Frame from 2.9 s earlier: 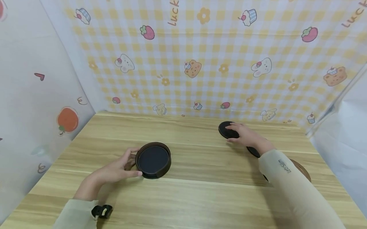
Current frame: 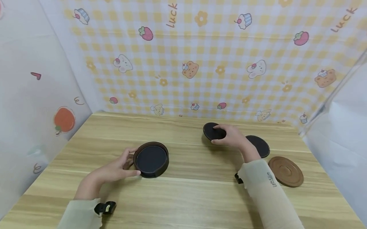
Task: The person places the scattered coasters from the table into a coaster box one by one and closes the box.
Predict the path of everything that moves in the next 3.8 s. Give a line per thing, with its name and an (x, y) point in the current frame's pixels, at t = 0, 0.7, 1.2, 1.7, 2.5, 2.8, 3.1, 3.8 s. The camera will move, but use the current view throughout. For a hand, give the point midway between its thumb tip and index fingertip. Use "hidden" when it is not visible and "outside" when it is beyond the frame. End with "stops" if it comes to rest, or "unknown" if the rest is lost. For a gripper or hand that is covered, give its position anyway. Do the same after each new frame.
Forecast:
round black coaster: (214, 132) (207, 135) (200, 137) (195, 139) (179, 147) (170, 151) (162, 152) (151, 155)
right hand: (211, 134) (202, 138) (196, 141) (191, 144) (175, 153) (166, 157) (158, 158) (147, 162)

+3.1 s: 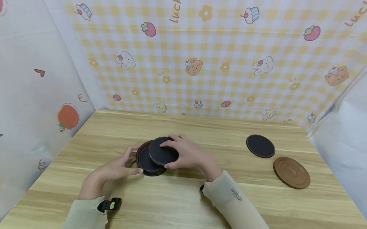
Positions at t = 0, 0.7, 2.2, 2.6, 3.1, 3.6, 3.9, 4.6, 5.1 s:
round black coaster: (164, 151) (153, 154) stops
right hand: (160, 157) (149, 160) (189, 150) (218, 145) (242, 142) (255, 143) (253, 145) (253, 146) (249, 146)

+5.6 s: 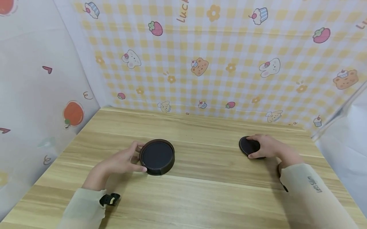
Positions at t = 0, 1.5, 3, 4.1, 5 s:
round black coaster: (252, 147) (214, 145) (183, 147) (156, 152) (156, 155)
right hand: (246, 148) (209, 147) (178, 151) (152, 157) (148, 159)

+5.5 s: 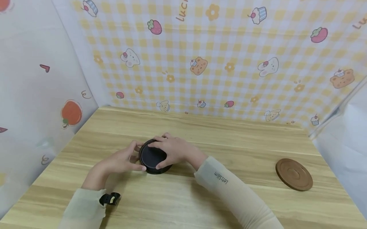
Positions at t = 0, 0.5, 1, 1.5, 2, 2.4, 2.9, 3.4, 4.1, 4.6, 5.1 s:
round brown box lid: (294, 174) (294, 174) (294, 174) (294, 174) (294, 174) (294, 174) (294, 175) (292, 174) (292, 175) (285, 173) (278, 171)
right hand: (149, 158) (166, 151) (198, 150) (233, 158) (259, 163) (285, 164) (292, 172) (288, 178) (287, 178) (280, 177) (272, 175)

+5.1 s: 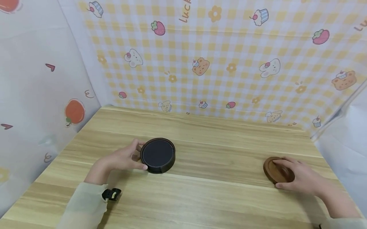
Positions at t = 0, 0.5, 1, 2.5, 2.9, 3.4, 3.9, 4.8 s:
round brown box lid: (279, 171) (269, 167) (256, 164) (212, 156) (197, 155) (181, 153) (166, 152) (156, 151)
right hand: (274, 176) (263, 171) (249, 168) (206, 161) (192, 159) (176, 158) (160, 156) (149, 157)

